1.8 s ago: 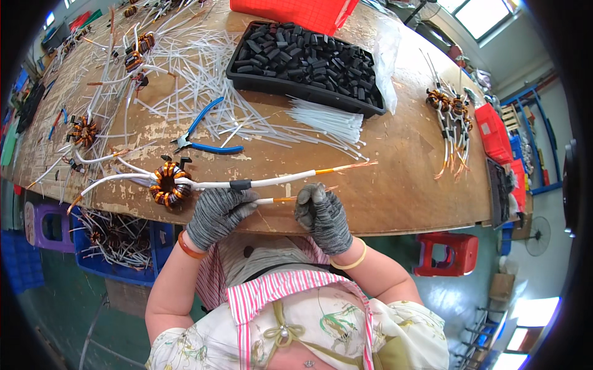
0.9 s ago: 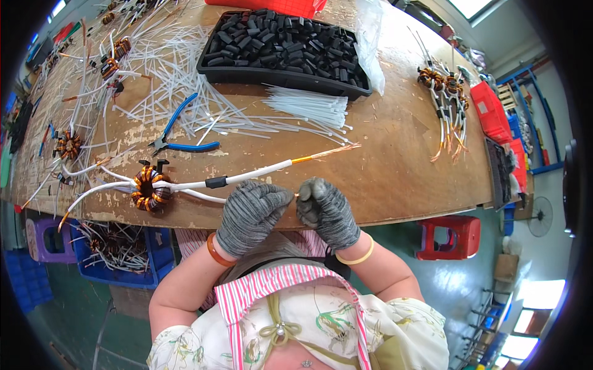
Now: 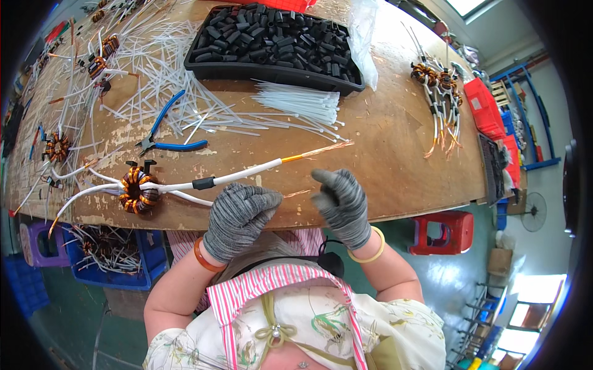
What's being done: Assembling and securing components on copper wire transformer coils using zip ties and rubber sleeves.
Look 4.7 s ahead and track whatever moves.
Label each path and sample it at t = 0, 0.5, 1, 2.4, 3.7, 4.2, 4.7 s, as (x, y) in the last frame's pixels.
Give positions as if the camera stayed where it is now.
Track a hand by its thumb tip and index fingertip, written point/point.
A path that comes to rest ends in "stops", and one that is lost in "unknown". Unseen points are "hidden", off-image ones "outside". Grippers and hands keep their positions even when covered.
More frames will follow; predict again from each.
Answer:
black rubber sleeve: hidden hidden (311, 181) (309, 185) (279, 194) (270, 196) hidden
left hand: (272, 210)/(278, 199) (272, 208)/(277, 198) (272, 207)/(276, 199) (273, 207)/(278, 196) (265, 209)/(263, 199) (245, 211)/(244, 197) (226, 216)/(227, 201)
right hand: (316, 191)/(315, 180) (348, 178)/(346, 165) (326, 189)/(321, 169) (315, 191)/(310, 170) (284, 203)/(284, 186) (272, 211)/(270, 191) (244, 218)/(240, 204)

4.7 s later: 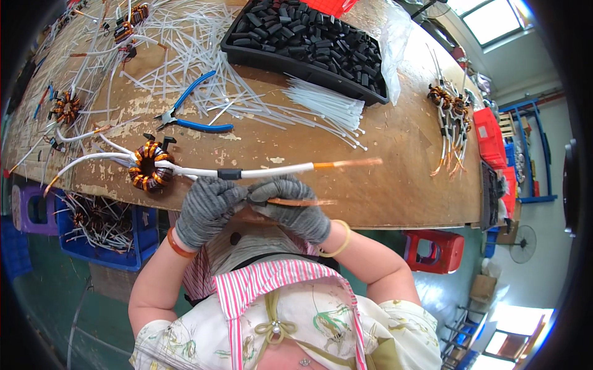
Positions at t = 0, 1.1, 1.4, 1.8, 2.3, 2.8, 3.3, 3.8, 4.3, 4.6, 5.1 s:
copper coil with white leads: (151, 167) (152, 165) (149, 173) (161, 166) (193, 148) (185, 143) (191, 140) (210, 124) stops
black rubber sleeve: hidden (207, 207) (206, 216) (211, 229) (222, 220) (216, 213) (222, 209) (247, 193) (245, 192) stops
left hand: (240, 204)/(245, 189) (142, 187)/(152, 158) (141, 191)/(153, 165) (151, 175)/(166, 154) (178, 150)/(195, 138) (181, 146)/(196, 132) (190, 140)/(210, 124) (205, 140)/(228, 124) (246, 197)/(248, 198) (246, 194)/(247, 198) (210, 184)/(219, 184)
right hand: (261, 208)/(260, 193) (238, 232)/(225, 226) (244, 239)/(230, 233) (248, 265)/(237, 255) (254, 264)/(242, 255) (259, 250)/(238, 247) (313, 265)/(296, 264) (298, 208)/(292, 196) (265, 221)/(266, 216) (275, 211)/(274, 206) (335, 122)/(335, 108)

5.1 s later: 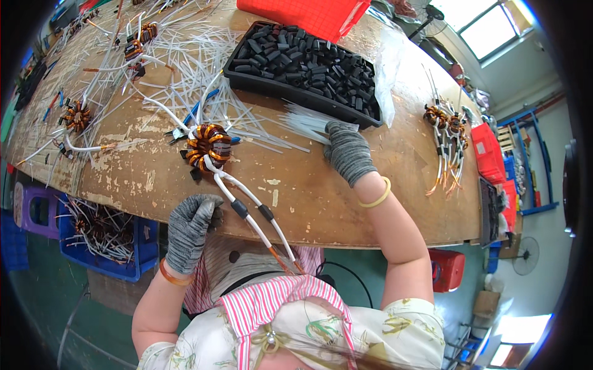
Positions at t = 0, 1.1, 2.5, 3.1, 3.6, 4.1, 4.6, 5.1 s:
bunch of white zip ties: (317, 124) (380, 121) (385, 164) (385, 161) (327, 126) (310, 129) (321, 88) (281, 147)
left hand: (209, 202)/(217, 202) (210, 205)/(218, 205) (224, 215)/(222, 194) (199, 198)/(201, 185) (205, 198)/(207, 189) (207, 198)/(208, 189) (209, 201)/(210, 192) (230, 212)/(226, 196)
right hand: (330, 145)/(330, 131) (365, 139)/(363, 132) (359, 175)/(357, 170) (363, 165)/(358, 160) (339, 143)/(344, 133) (291, 132)/(293, 115) (304, 112)/(307, 99) (262, 168)/(265, 164)

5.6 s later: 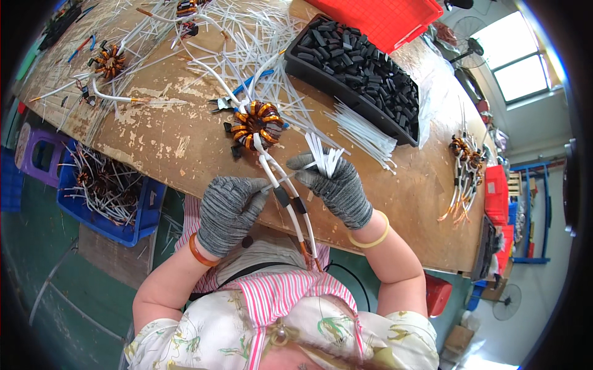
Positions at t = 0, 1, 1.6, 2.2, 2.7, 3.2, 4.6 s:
bunch of white zip ties: (324, 159) (278, 164) (278, 197) (275, 188) (349, 159) (352, 195) (353, 176)
white zip tie: (288, 177) (269, 185) (266, 182) (262, 178) (232, 188) stops
left hand: (264, 196)/(263, 185) (268, 196)/(263, 184) (262, 212)/(259, 201) (246, 196)/(254, 193) (261, 265)/(261, 248) (297, 231)/(293, 213) (266, 215)/(266, 204)
right hand: (297, 175)/(292, 165) (281, 186)/(282, 172) (284, 191)/(273, 179) (276, 195)/(274, 171) (326, 172)/(309, 176) (352, 186)/(306, 174) (303, 191)/(296, 181)

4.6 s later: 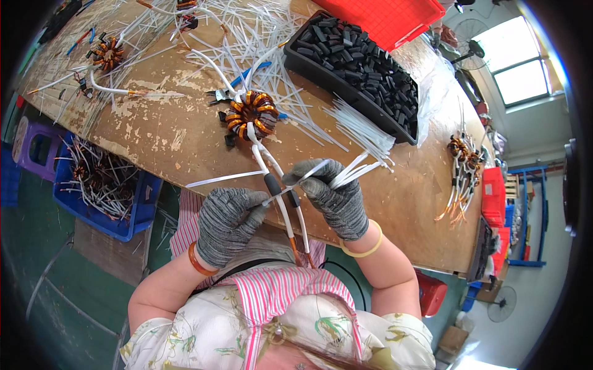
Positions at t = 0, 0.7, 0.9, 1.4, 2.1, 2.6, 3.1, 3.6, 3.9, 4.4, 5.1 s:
copper coil with white leads: (251, 115) (251, 115) (251, 116) (251, 116) (251, 114) (248, 114) (249, 113) (236, 117) (203, 131) (211, 115) (208, 118)
black rubber sleeve: (272, 184) (272, 184) (271, 183) (272, 184) (270, 183) (263, 184) (265, 183) (241, 196) (217, 212) (229, 184) hidden
bunch of white zip ties: (352, 173) (296, 196) (289, 191) (298, 222) (314, 210) (275, 223) (331, 202) (318, 217) (291, 240) (285, 208) (325, 155)
white zip tie: (225, 178) (225, 178) (225, 178) (225, 178) (225, 178) (225, 178) (226, 179) (194, 195) (182, 216) (195, 183) (162, 191)
white zip tie: (296, 183) (272, 200) (271, 195) (265, 212) (262, 211) (265, 209) (269, 225) (211, 235) (200, 240) (207, 214) hidden
left hand: (263, 210)/(263, 199) (267, 210)/(266, 200) (269, 209)/(268, 200) (263, 218)/(258, 213) (252, 232)/(250, 231) (260, 251)/(254, 246) (258, 126)/(261, 99) (250, 142)/(220, 92) (216, 146)/(190, 107) (201, 132)/(186, 104) (267, 205)/(264, 185)
right hand: (301, 187)/(294, 177) (293, 201)/(292, 187) (285, 205)/(282, 191) (281, 218)/(274, 201) (287, 213)/(292, 180) (268, 217)/(269, 198) (317, 212)/(320, 197) (304, 228)/(303, 219) (280, 246)/(277, 230) (274, 226)/(273, 216) (324, 139)/(267, 126)

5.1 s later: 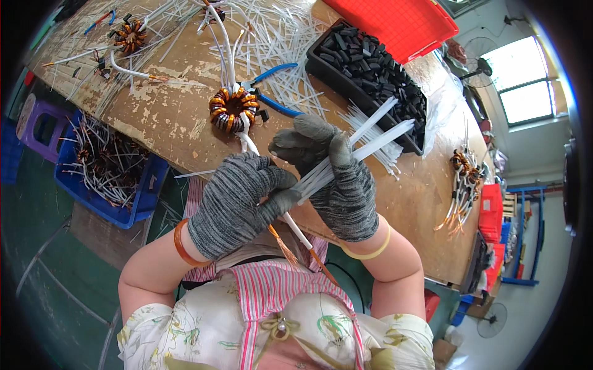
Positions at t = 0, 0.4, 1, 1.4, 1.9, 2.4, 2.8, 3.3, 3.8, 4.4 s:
bunch of white zip ties: (350, 154) (350, 140) (328, 151) (347, 135) (278, 169) (277, 159) (274, 199) (269, 186) (287, 198) (343, 179)
white zip tie: hidden (280, 170) (284, 171) (290, 159) (259, 184) (260, 184) (249, 187) (232, 192) (235, 187) (220, 190)
left hand: (287, 198)/(286, 178) (262, 184)/(254, 168) (254, 192)/(252, 180) (252, 191)/(251, 179) (249, 191)/(247, 181) (255, 198)/(254, 179) (239, 205)/(232, 201) (210, 185)/(218, 189) (205, 179)/(221, 187) (292, 229)/(283, 210)
right hand: (352, 139)/(297, 123) (322, 152)/(302, 157) (303, 164)/(288, 162) (297, 151)/(289, 142) (279, 183)/(279, 168) (262, 181)/(260, 168) (265, 197)/(250, 183) (266, 196)/(261, 174) (274, 212)/(275, 202) (355, 156)/(314, 161)

